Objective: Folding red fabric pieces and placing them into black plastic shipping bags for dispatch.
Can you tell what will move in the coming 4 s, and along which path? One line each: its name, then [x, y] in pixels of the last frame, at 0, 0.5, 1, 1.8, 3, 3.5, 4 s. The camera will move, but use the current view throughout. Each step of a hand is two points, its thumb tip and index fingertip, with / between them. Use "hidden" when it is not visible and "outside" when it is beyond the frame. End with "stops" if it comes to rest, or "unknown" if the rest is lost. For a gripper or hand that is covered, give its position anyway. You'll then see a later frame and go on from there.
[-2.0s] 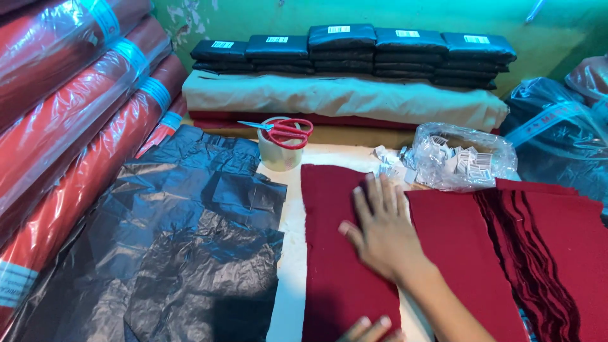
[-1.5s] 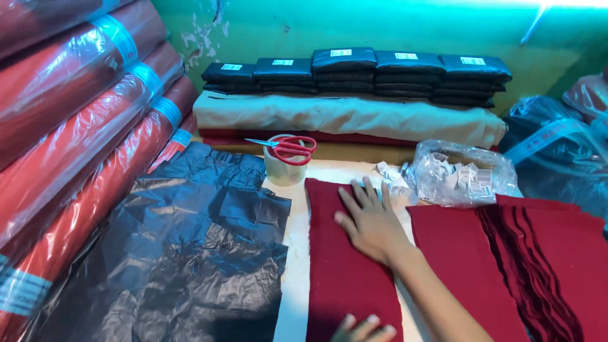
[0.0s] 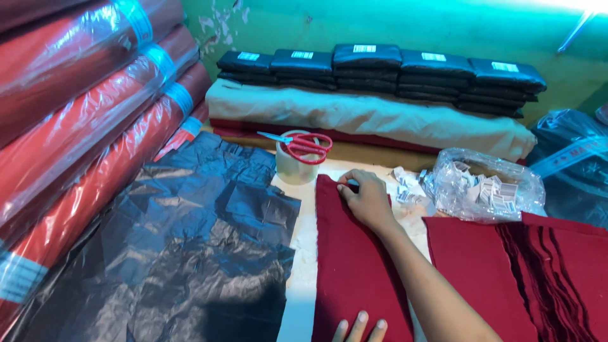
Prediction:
right hand: [341, 186]/[342, 185] [324, 203]/[326, 178] [312, 236]/[314, 208] [381, 295]/[384, 250] [363, 326]/[343, 312] unknown

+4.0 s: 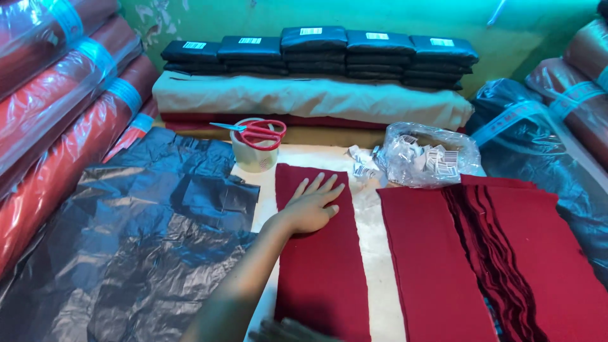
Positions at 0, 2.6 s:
left hand: [337, 206]/[344, 185] outside/[321, 326]
right hand: outside/[328, 289] [373, 329]/[369, 329]

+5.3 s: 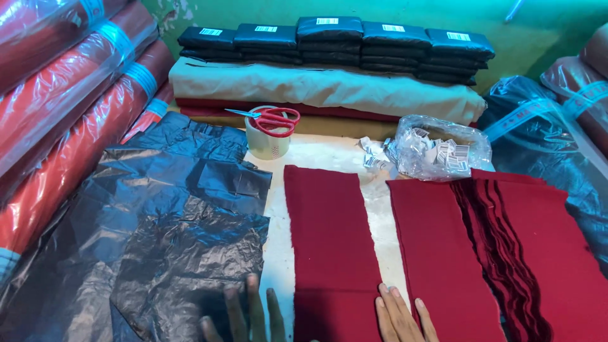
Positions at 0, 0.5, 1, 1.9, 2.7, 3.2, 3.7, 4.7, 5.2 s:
red fabric piece: [333, 258] [330, 255] [329, 245] [327, 244] [327, 240] [329, 240] [325, 219] [323, 216] [323, 212]
right hand: [385, 322]/[379, 299] [372, 336]/[366, 295] [382, 298]/[374, 280] [365, 280]/[366, 251] [348, 319]/[366, 268] [353, 315]/[365, 261] [364, 248]/[372, 259] [343, 260]/[346, 214] [356, 245]/[347, 223]

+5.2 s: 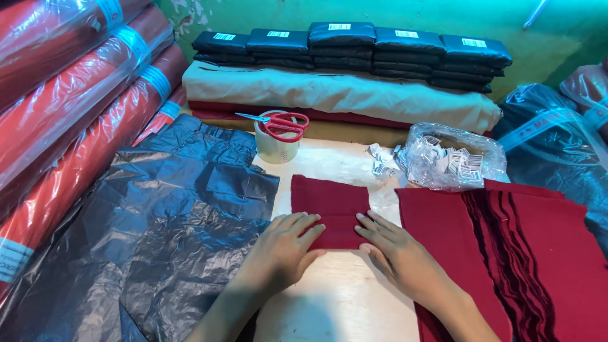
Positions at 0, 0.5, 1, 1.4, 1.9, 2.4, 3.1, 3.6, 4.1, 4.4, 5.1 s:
red fabric piece: [332, 216] [344, 280] [340, 275] [339, 274] [354, 278] [364, 273] [378, 282] [373, 278] [376, 290] [372, 292] [385, 294]
left hand: [324, 254]/[324, 225] [330, 277]/[319, 273] [306, 272]/[302, 256] [342, 309]/[334, 256] [314, 259]/[308, 238] [349, 273]/[328, 250] [368, 278]/[351, 299] [371, 278]/[371, 266] [373, 283]/[371, 275] [369, 278]/[358, 250] [382, 273]/[377, 242]
right hand: [365, 250]/[355, 228] [378, 288]/[392, 286] [366, 280]/[381, 240] [347, 307]/[355, 248] [385, 275]/[385, 287] [382, 296]/[378, 278] [418, 267]/[380, 267] [388, 288]/[377, 259] [391, 271]/[379, 268] [388, 277]/[382, 262] [408, 283]/[417, 262]

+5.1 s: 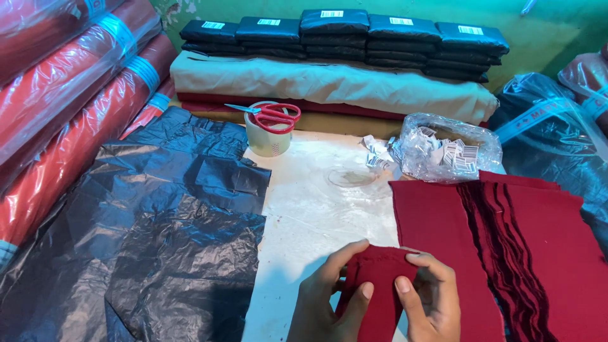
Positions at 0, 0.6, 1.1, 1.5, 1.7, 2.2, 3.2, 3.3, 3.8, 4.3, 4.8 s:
red fabric piece: [377, 293] [375, 298] [376, 255] [362, 271] [359, 268] [375, 271] [397, 267] [398, 266] [458, 255] [401, 267] [349, 279]
small black plastic sheet: [184, 265] [184, 265] [184, 265] [184, 265] [184, 265] [184, 265] [194, 289] [199, 287] [363, 269] [288, 270] [234, 278]
left hand: [372, 273]/[369, 240] [368, 275]/[371, 256] [350, 301]/[372, 288] [352, 281]/[359, 254] [363, 301]/[354, 253] [359, 309]/[367, 286] [167, 275]/[163, 265] [173, 270]/[170, 264] [311, 248]/[308, 241] [253, 245]/[245, 236] [177, 247]/[171, 241]
right hand: [401, 281]/[410, 259] [393, 284]/[395, 256] [393, 272]/[388, 247] [386, 274]/[379, 244] [366, 290]/[367, 245] [377, 267]/[381, 241] [408, 262]/[402, 241] [410, 263]/[404, 241] [465, 249]/[459, 232] [418, 263]/[431, 241] [349, 276]/[368, 228]

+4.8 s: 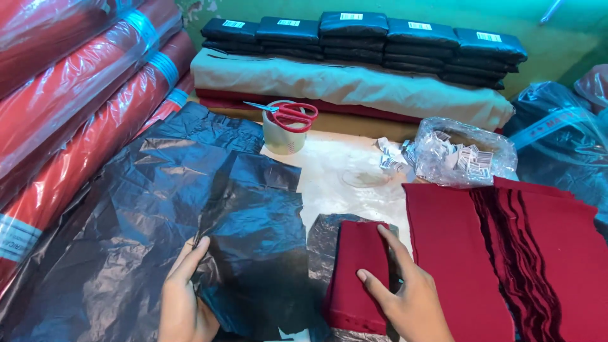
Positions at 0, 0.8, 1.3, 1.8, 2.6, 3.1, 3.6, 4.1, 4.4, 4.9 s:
small black plastic sheet: [257, 266] [244, 262] [240, 260] [379, 275] [358, 273] [351, 277] stops
left hand: [200, 235]/[192, 230] [207, 275]/[193, 256] [190, 286]/[182, 262] [320, 254]/[324, 244] [318, 289]/[321, 259] [309, 304]/[314, 274] [312, 291]/[309, 272] [371, 296]/[356, 253] [372, 293]/[360, 257] [365, 291]/[363, 259]
right hand: [363, 271]/[383, 226] [345, 291]/[347, 251] [306, 328]/[304, 284] [435, 275]/[423, 281] [389, 265]/[387, 246] [377, 276]/[380, 249] [354, 295]/[354, 250] [362, 295]/[362, 245] [366, 292]/[372, 245] [376, 285]/[372, 251]

